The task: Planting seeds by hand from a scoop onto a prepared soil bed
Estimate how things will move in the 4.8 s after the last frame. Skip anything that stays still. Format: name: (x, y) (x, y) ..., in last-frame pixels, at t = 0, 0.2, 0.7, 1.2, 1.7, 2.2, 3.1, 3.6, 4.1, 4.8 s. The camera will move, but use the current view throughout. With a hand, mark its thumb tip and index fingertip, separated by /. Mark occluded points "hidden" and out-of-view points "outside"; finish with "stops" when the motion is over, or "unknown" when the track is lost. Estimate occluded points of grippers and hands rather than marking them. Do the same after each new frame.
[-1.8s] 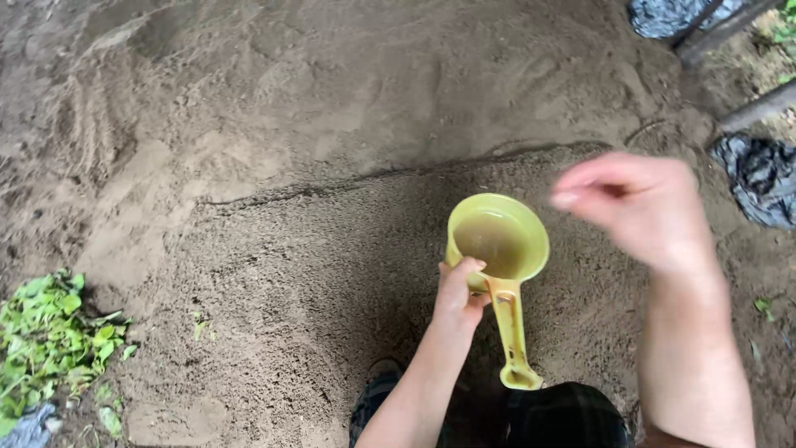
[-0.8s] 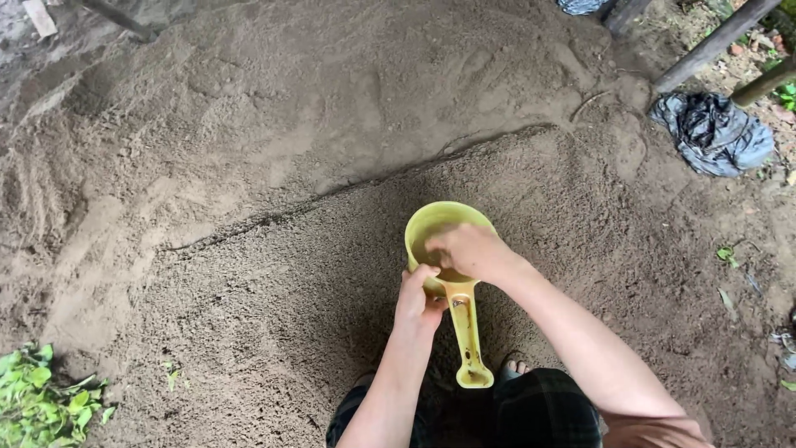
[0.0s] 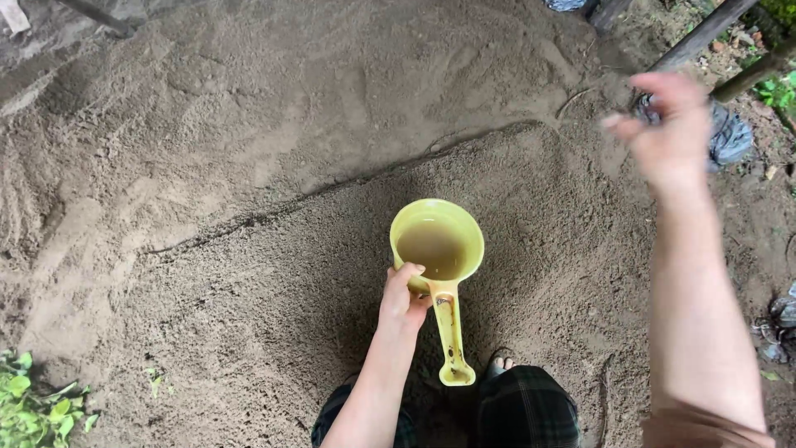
yellow plastic scoop with long handle: (438, 258) (443, 258) (441, 259) (443, 256) (400, 205) (385, 236) (403, 233) (383, 250) (383, 252) (392, 252)
left hand: (421, 271)/(408, 266) (430, 267)/(413, 261) (426, 272)/(411, 266) (424, 268)/(412, 264) (387, 218)/(372, 211) (397, 227)/(396, 224) (57, 257)/(36, 235) (266, 254)/(270, 207) (364, 263)/(386, 244) (113, 274)/(84, 243)
right hand: (603, 114)/(628, 75) (449, 230)/(432, 216) (463, 228)/(445, 213) (565, 197)/(561, 194) (401, 249)/(398, 255) (388, 286)/(389, 283) (403, 299)/(408, 292) (389, 309)/(393, 306) (390, 313)/(396, 310) (400, 317)/(412, 310)

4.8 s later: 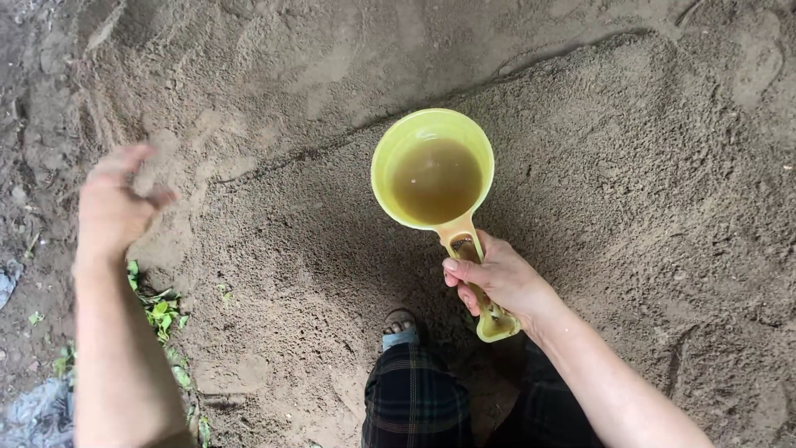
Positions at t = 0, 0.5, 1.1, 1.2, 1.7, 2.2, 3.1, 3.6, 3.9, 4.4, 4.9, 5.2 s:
yellow plastic scoop with long handle: (439, 192) (438, 192) (443, 189) (442, 188) (443, 192) (439, 195) (451, 190) (448, 192) (449, 195) (463, 189) stops
left hand: (175, 200)/(149, 169) (410, 184)/(436, 158) (390, 146)/(428, 132) (329, 117)/(373, 91) (49, 151)/(38, 130) (270, 174)/(265, 136) (249, 100)/(267, 93) (274, 216)/(265, 169) (430, 203)/(448, 176) (432, 155)/(461, 146) (140, 50)/(139, 33) (278, 202)/(280, 155)
right hand: (443, 263)/(456, 256) (437, 257)/(442, 252) (444, 257)/(450, 251) (445, 259)/(457, 251) (446, 261)/(450, 249) (443, 259)/(451, 256) (453, 256)/(460, 250) (450, 262)/(456, 255) (450, 262)/(456, 257) (462, 261)/(470, 255) stops

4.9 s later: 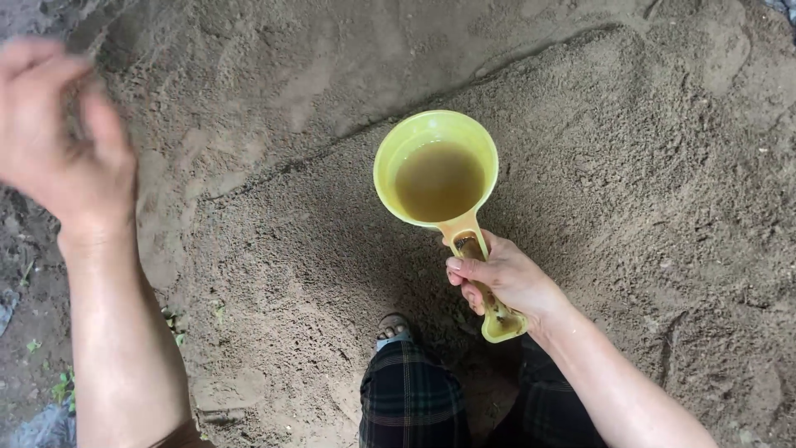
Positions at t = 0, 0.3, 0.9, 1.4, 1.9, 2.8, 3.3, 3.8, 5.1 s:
yellow plastic scoop with long handle: (443, 192) (440, 191) (442, 194) (453, 189) (453, 190) (432, 192) (433, 191) (423, 199) (434, 196)
left hand: (104, 83)/(102, 67) (258, 217)/(257, 171) (428, 200)/(464, 180) (290, 90)/(317, 63) (170, 224)/(151, 178) (418, 191)/(439, 178) (69, 165)/(88, 149) (300, 216)/(306, 170) (165, 220)/(156, 185)
right hand: (447, 262)/(449, 248) (444, 261)/(448, 251) (445, 263)/(456, 260) (455, 259)/(461, 250) (456, 261)/(455, 246) (433, 257)/(442, 255) (440, 262)/(437, 246) (429, 267)/(438, 260) (441, 266)/(450, 260)

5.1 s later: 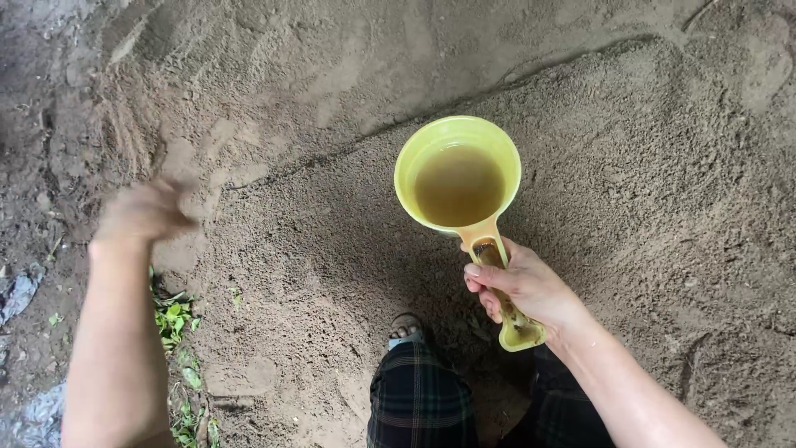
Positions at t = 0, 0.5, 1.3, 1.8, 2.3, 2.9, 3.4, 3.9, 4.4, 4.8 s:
yellow plastic scoop with long handle: (464, 197) (454, 199) (467, 197) (458, 202) (459, 207) (469, 202) (457, 204) (477, 199) (547, 245) (561, 253)
left hand: (197, 202)/(191, 168) (446, 194)/(463, 195) (155, 200)/(181, 182) (356, 213)/(372, 176) (441, 202)/(475, 189) (69, 130)/(101, 130) (377, 214)/(366, 203) (447, 216)/(431, 186) (519, 260)/(505, 219) (532, 266)/(516, 239)
right hand: (466, 268)/(475, 262) (456, 266)/(463, 261) (468, 272)/(476, 263) (459, 269)/(470, 264) (462, 272)/(470, 268) (471, 273)/(478, 267) (461, 272)/(467, 268) (512, 261)/(518, 244) (519, 239)/(509, 233) (569, 148)/(565, 140)

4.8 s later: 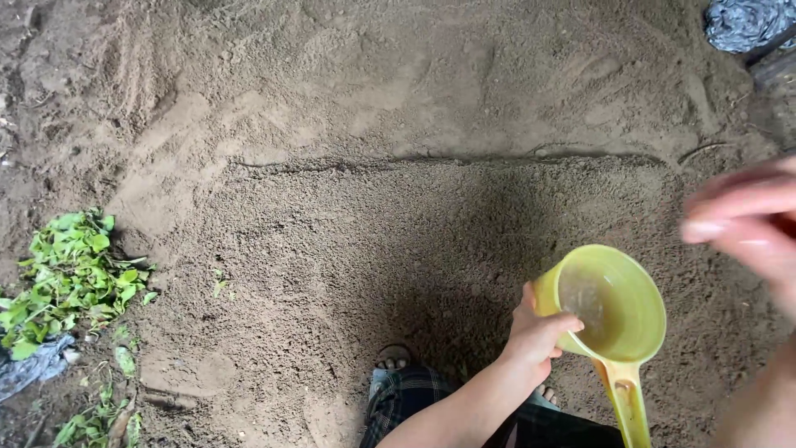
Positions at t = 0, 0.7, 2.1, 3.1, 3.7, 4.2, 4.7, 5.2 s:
yellow plastic scoop with long handle: (604, 322) (597, 328) (585, 314) (576, 309) (588, 321) (608, 348) (591, 324) (599, 331)
left hand: (577, 327)/(557, 297) (578, 329)/(554, 299) (563, 321)/(529, 287) (556, 318)/(531, 281) (568, 330)/(548, 292) (579, 349)/(560, 313) (565, 328)/(546, 294) (574, 338)/(557, 302)
right hand: (683, 236)/(683, 228) (536, 196)/(527, 174) (683, 209)/(660, 182) (573, 316)/(552, 297) (584, 322)/(567, 307) (609, 159)/(605, 150) (583, 267)/(571, 250) (606, 345)/(575, 322)

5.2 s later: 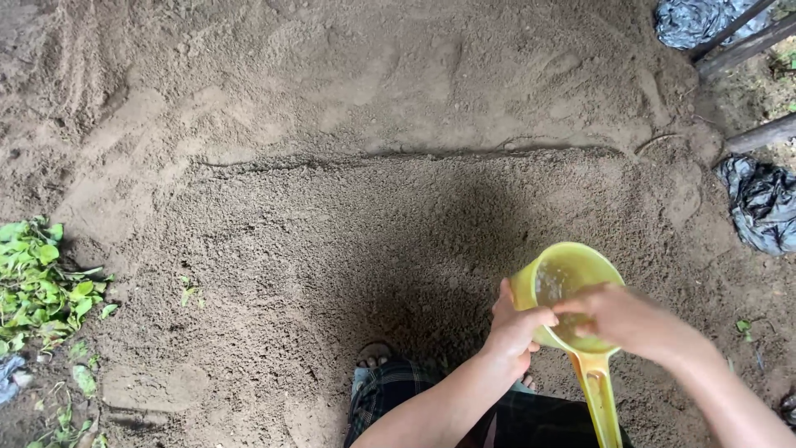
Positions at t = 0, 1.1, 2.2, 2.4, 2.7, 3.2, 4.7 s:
yellow plastic scoop with long handle: (576, 315) (587, 318) (519, 268) (486, 246) (485, 256) (495, 259) (515, 277)
left hand: (554, 323)/(536, 289) (565, 328)/(545, 289) (495, 280)/(479, 247) (468, 261)/(442, 229) (459, 269)/(445, 238) (464, 273)/(455, 245) (484, 284)/(476, 254)
right hand: (582, 327)/(553, 307) (565, 311)/(553, 302) (691, 162)/(702, 135) (557, 202)/(547, 177) (470, 255)/(458, 258) (620, 192)/(624, 169) outside

